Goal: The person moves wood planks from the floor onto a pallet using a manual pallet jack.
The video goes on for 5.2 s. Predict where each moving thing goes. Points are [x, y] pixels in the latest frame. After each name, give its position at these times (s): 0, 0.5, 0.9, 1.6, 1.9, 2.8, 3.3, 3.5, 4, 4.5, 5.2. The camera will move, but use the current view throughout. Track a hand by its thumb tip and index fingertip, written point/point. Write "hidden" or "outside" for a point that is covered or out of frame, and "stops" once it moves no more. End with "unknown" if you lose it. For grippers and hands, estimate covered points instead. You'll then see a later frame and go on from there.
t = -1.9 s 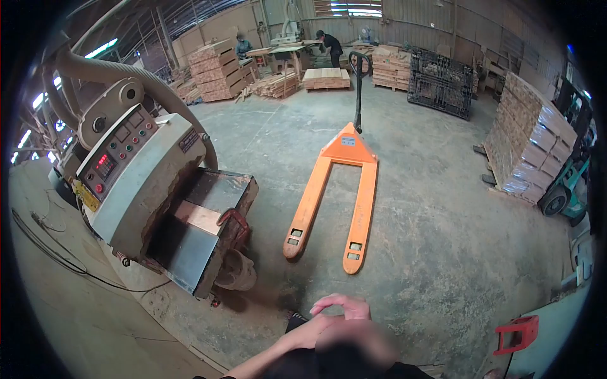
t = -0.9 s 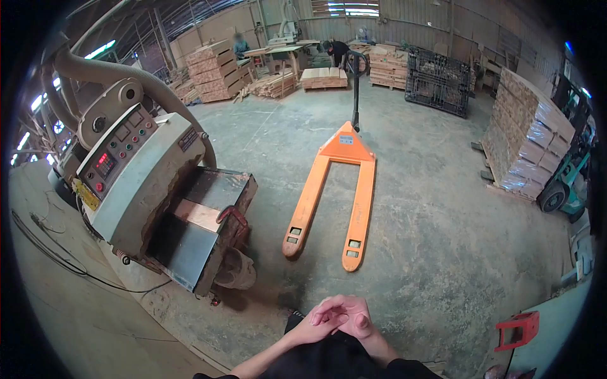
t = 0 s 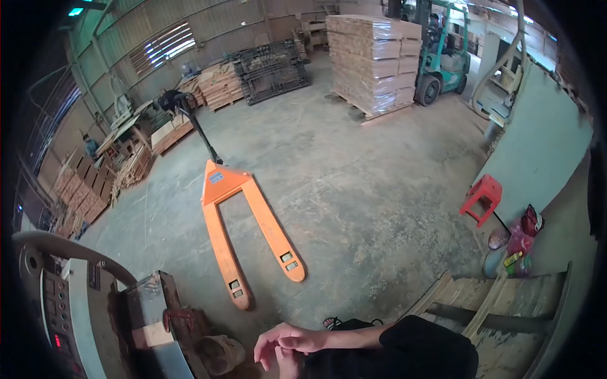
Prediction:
left hand: [293, 343]/[299, 341] [235, 326]/[248, 325] [214, 302]/[234, 301] [269, 196]/[276, 208] [272, 182]/[277, 195] [203, 160]/[207, 172] [221, 133]/[224, 140] [223, 131]/[222, 136] [195, 109]/[194, 106] [189, 86]/[186, 92] [191, 89]/[187, 88]
right hand: [286, 341]/[259, 359] [206, 334]/[194, 346] [186, 279]/[174, 299] [259, 158]/[239, 177] [265, 141]/[248, 154] [201, 139]/[188, 147] [217, 122]/[214, 132] [243, 139]/[249, 141] [242, 139]/[251, 140] [202, 120]/[207, 116] [206, 130]/[208, 123]

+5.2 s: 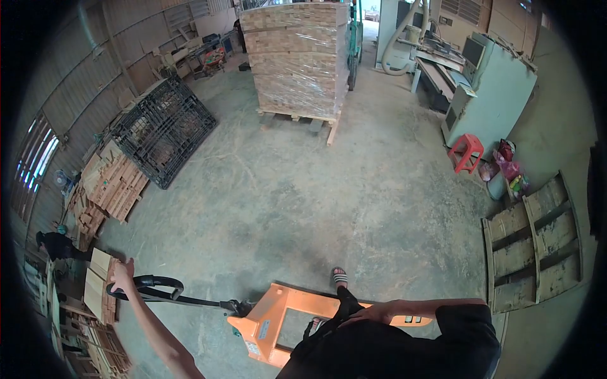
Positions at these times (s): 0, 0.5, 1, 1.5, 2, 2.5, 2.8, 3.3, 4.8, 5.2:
left hand: [133, 262]/[119, 262] [134, 269]/[121, 267] [132, 265]/[120, 267] [133, 266]/[124, 267] [125, 267]/[124, 267] [127, 259]/[130, 261] [126, 257]/[126, 260] [125, 256]/[124, 260] [131, 266]/[130, 283] [133, 265]/[129, 280]
right hand: [384, 339]/[342, 328] [381, 340]/[345, 327] [382, 341]/[346, 328] [382, 343]/[349, 329] [380, 344]/[349, 331] [379, 343]/[348, 331] [378, 346]/[347, 331] [376, 345]/[346, 331] [405, 263]/[368, 250] [394, 244]/[365, 228]

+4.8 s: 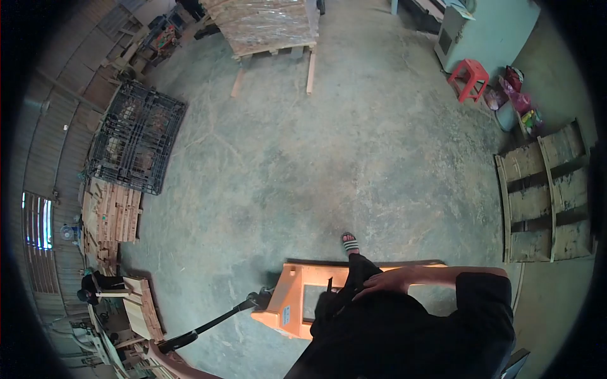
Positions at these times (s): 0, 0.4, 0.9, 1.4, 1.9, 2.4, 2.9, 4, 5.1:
right hand: [399, 304]/[353, 298] [385, 287]/[347, 271] unknown

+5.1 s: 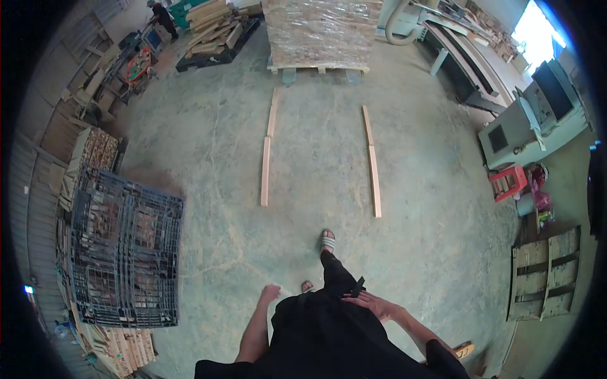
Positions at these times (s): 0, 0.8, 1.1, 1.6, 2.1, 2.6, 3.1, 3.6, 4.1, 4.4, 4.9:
pale wood plank: [375, 181] [375, 181] [375, 181] [375, 181] [376, 166] [368, 166] [366, 126] [365, 123] [366, 125] [368, 149] [364, 197]
brownish wood plank: [368, 125] [368, 125] [368, 125] [368, 125] [368, 125] [368, 125] [368, 125] [368, 125] [364, 126] [362, 149] [382, 161]
light wood plank: [266, 171] [266, 171] [266, 171] [266, 171] [262, 166] [269, 118] [266, 115] [265, 117] [266, 120] [265, 129] [290, 132]
pinkish wood plank: [272, 112] [272, 112] [272, 112] [272, 112] [272, 112] [272, 112] [272, 112] [272, 112] [272, 119] [276, 122] [318, 117]
left hand: [281, 290]/[280, 289] [274, 210]/[274, 216] [274, 178]/[272, 183] [274, 164]/[265, 163] [271, 157]/[267, 157] [274, 117]/[267, 114] [271, 124]/[263, 119] [270, 124]/[264, 119] [272, 129]/[265, 125] [269, 135]/[262, 132] [307, 111]/[302, 111]
right hand: [361, 326]/[344, 299] [348, 221]/[333, 189] [369, 185]/[375, 189] [367, 178]/[376, 177] [369, 177]/[377, 178] [368, 175]/[377, 175] [363, 128]/[367, 127] [362, 128]/[367, 129] [363, 133]/[367, 132] [364, 149]/[370, 151] [363, 195]/[363, 201]

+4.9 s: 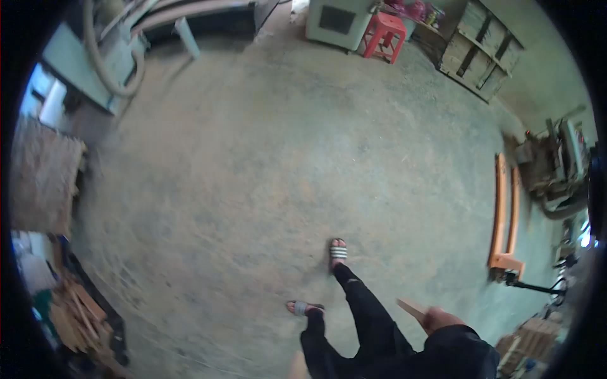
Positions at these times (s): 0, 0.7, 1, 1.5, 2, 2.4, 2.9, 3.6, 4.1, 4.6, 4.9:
pale wood plank: [417, 313] [431, 215] [448, 141] [463, 120] [463, 85] [451, 80] [447, 90] [459, 73] [460, 68] [447, 63] [451, 62]
brownish wood plank: [341, 237] [419, 224] [438, 153] hidden hidden hidden hidden hidden [441, 75] [428, 71] [431, 70]
light wood plank: [299, 366] [295, 222] [295, 148] hidden hidden hidden [350, 55] [368, 63] [391, 64] [399, 55] [399, 55]
pinkish wood plank: [247, 296] [283, 209] [307, 156] hidden hidden hidden hidden [365, 68] [397, 69] stops
left hand: [280, 359]/[271, 355] [350, 219]/[331, 219] [329, 136]/[311, 141] [396, 57]/[385, 59] [408, 41]/[402, 44] [404, 39]/[398, 42] [403, 37]/[397, 40] [411, 32]/[408, 30] [399, 34]/[398, 33] [394, 37]/[388, 39] [392, 36]/[388, 36]
right hand: [426, 324]/[428, 321] [436, 243]/[441, 243] [457, 160]/[460, 167] [461, 116]/[460, 117] [462, 83]/[462, 87] [450, 77]/[451, 84] [446, 85]/[446, 90] [462, 71]/[465, 78] [456, 54]/[458, 65] [443, 53]/[445, 62] [446, 51]/[448, 60]

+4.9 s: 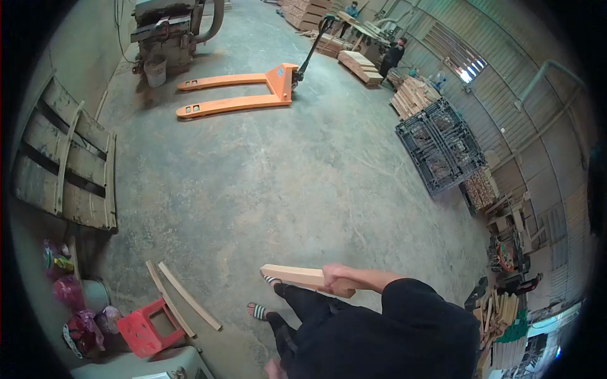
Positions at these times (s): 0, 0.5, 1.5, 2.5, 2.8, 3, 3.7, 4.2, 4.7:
pale wood plank: [311, 276] [289, 284] [231, 278] [243, 273] [247, 276] [251, 274] [249, 278] [251, 280] [275, 287]
brownish wood plank: [327, 288] [298, 292] [232, 285] [247, 280] [252, 282] [258, 282] [249, 286] [249, 286] [278, 294]
light wood plank: [169, 300] [169, 300] [171, 296] [179, 298] [181, 291] [185, 296] [188, 300] [188, 303] [190, 317]
pinkish wood plank: [189, 298] [189, 298] [189, 298] [189, 298] [189, 298] [189, 298] [191, 300] [192, 302] [195, 314]
left hand: [269, 342]/[271, 346] [222, 341]/[222, 345] [175, 298]/[169, 299] [183, 296]/[176, 297] [189, 294]/[180, 295] [191, 297]/[183, 298] [196, 304]/[188, 306] [195, 305]/[186, 306] [198, 319]/[189, 320]
right hand: [330, 289]/[330, 282] [300, 288]/[303, 280] [236, 284]/[239, 276] [249, 276]/[249, 268] [255, 280]/[257, 272] [260, 281]/[262, 274] [254, 287]/[257, 279] [257, 287]/[258, 279] [281, 293]/[284, 286]

